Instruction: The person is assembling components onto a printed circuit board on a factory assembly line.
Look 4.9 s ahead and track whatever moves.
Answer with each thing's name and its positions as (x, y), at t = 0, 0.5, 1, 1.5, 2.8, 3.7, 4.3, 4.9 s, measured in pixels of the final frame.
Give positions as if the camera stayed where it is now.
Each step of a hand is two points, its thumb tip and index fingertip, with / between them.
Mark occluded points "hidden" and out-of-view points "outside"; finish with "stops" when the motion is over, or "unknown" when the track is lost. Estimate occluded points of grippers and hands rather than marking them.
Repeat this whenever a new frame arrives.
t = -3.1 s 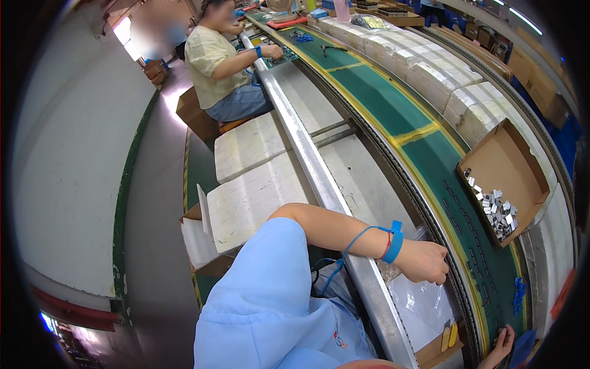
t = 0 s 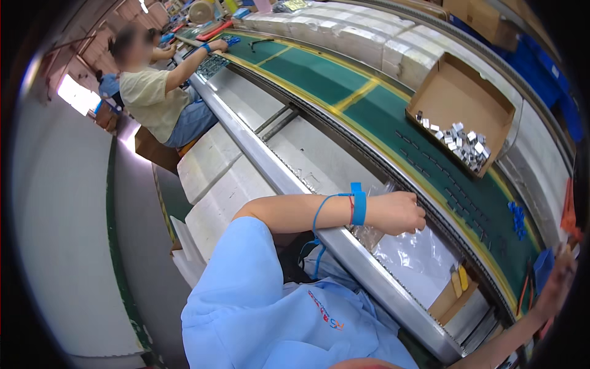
green printed circuit board panel: (212, 65) (212, 65) (212, 65) (212, 65) (212, 65) (212, 65) (212, 65) (278, 123)
left hand: (411, 233)/(411, 227) (408, 238)/(408, 231) (406, 236)/(405, 229) (401, 235)/(402, 229) (396, 234)/(399, 226) (396, 234)/(399, 226) (405, 179)/(413, 169) (231, 89)/(230, 92)

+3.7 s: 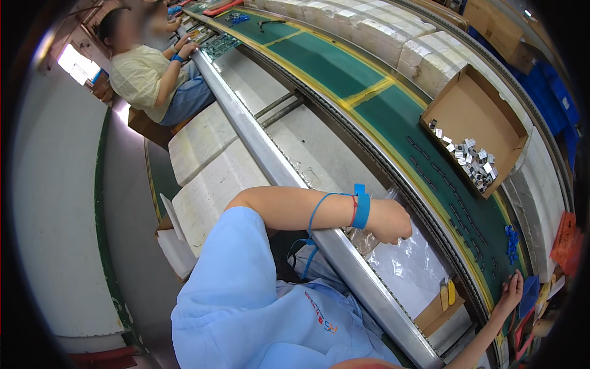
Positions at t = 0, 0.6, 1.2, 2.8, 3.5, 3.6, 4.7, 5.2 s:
green printed circuit board panel: (219, 45) (219, 45) (279, 111) (403, 252) stops
silver heatsink component: hidden hidden hidden hidden (449, 187) (446, 188) (404, 281) (401, 273)
left hand: (392, 243)/(395, 235) (412, 193)/(422, 182) (234, 70)/(232, 73) (454, 141)/(450, 135) (445, 197)/(456, 187) (444, 200)/(451, 188) (403, 271)/(415, 268) (398, 272)/(407, 272)
right hand: (516, 276)/(516, 270) (517, 277)/(518, 270) (514, 278)/(515, 272) (514, 277)/(515, 269) (457, 285)/(458, 277) (452, 286)/(456, 276) (505, 269)/(511, 264) unknown

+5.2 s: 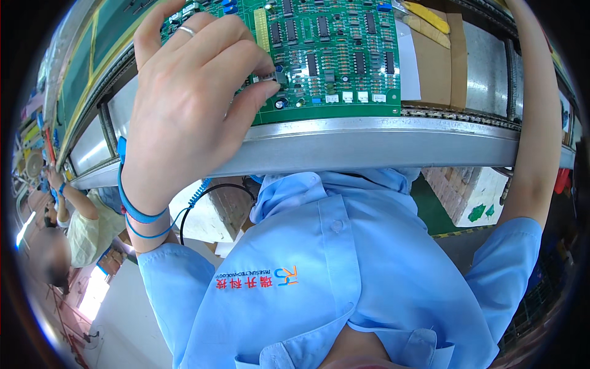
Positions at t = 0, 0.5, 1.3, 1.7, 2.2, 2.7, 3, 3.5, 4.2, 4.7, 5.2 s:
green printed circuit board panel: (275, 46) (275, 46) (275, 46) (275, 46) (275, 46) (275, 46) (275, 46) (297, 39) (335, 27) (335, 27) (340, 27)
silver heatsink component: hidden hidden hidden (151, 26) (172, 106) (179, 105) (338, 81) stops
left hand: (261, 86)/(261, 72) (224, 54)/(216, 10) unknown

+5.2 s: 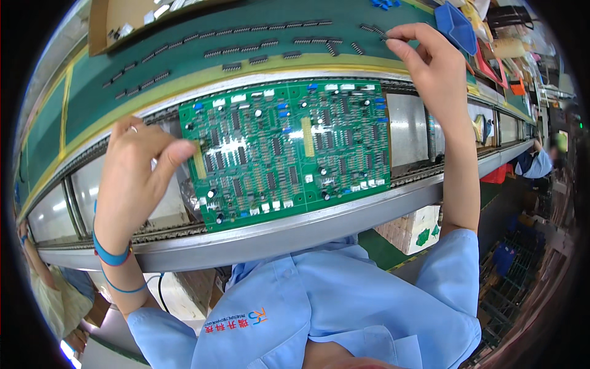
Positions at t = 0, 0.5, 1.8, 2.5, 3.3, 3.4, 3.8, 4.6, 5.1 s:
green printed circuit board panel: (297, 149) (358, 145) (366, 135) stops
black IC chip: (379, 32) (364, 27) (404, 134) (401, 136) (400, 120) (400, 120) hidden hidden hidden
black IC chip: (324, 22) (324, 22) (324, 22) (324, 22) (324, 22) (324, 22) (313, 22) (329, 146) (331, 143)
left hand: (187, 143)/(167, 149) (263, 155)/(243, 142) (216, 168)/(206, 157) (213, 175)/(208, 163) (216, 177)/(215, 163) (216, 178)/(215, 164) (218, 177)/(217, 163) (164, 200)/(164, 189) (152, 205)/(155, 196)
right hand: (390, 48)/(391, 37) (372, 29)/(371, 20) (406, 144)/(413, 145) (404, 145)/(411, 149) (411, 105)/(416, 100) (385, 69)/(387, 58) (329, 20)/(334, 16) (338, 157)/(344, 155) (336, 153)/(343, 156)

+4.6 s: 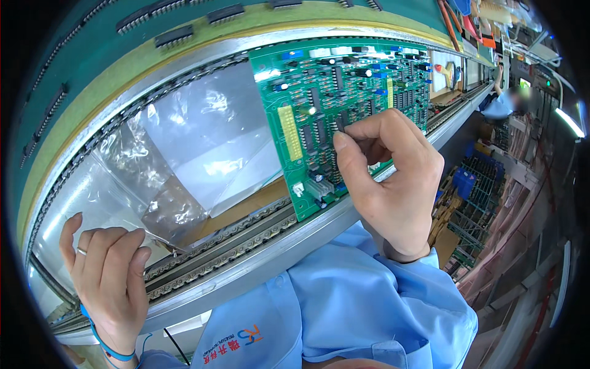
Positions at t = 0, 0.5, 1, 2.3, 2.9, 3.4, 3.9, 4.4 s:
left hand: (137, 250)/(130, 238) (126, 262)/(124, 252) (133, 265)/(126, 251) (134, 271)/(128, 253) (130, 266)/(128, 251) (104, 252)/(102, 242) (81, 225)/(77, 218) (97, 209)/(94, 210)
right hand: (350, 139)/(359, 137) (348, 136)/(360, 140) (352, 136)/(362, 138) (354, 134)/(366, 137) (353, 132)/(366, 135) (370, 135)/(366, 119) (382, 158)/(374, 139) (322, 228)/(315, 224)

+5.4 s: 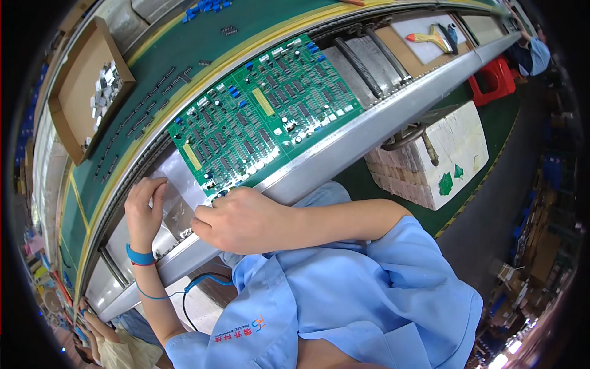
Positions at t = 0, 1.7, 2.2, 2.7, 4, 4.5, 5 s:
green printed circuit board panel: (258, 118) (263, 125) (271, 114) (328, 76) (446, 26) hidden hidden
left hand: (163, 187)/(162, 183) (166, 187)/(165, 184) (163, 187)/(161, 184) (166, 191)/(164, 188) (169, 192)/(167, 188) (183, 169)/(174, 170) (201, 176)/(193, 172)
right hand: (217, 231)/(219, 225) (220, 237)/(219, 224) (226, 224)/(225, 213) (275, 166)/(279, 162) (432, 49)/(439, 51) outside (246, 147)/(245, 139)

